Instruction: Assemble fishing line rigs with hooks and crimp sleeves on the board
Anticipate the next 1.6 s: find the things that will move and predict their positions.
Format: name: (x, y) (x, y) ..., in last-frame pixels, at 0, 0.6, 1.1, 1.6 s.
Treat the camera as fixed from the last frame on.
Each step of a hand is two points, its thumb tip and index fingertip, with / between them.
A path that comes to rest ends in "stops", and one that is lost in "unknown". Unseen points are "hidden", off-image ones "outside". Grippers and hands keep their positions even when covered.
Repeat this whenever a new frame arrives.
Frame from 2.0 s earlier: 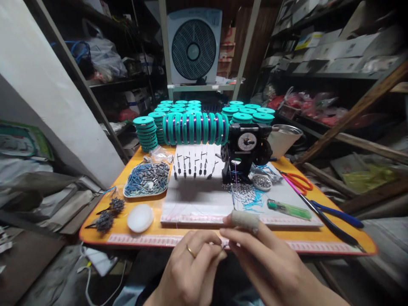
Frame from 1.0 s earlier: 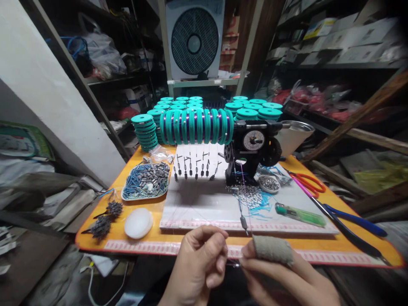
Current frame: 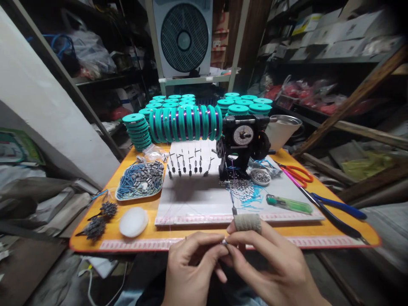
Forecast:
fishing line rig with dark sinker and metal swivel: (226, 241) (221, 243) (222, 249) (222, 250)
left hand: (226, 244)/(225, 238) (207, 259)/(204, 254) (209, 263)/(223, 262) (213, 262)/(223, 269)
right hand: (236, 244)/(230, 244) (234, 253)/(224, 244) (232, 252)/(228, 252) (233, 251)/(229, 251)

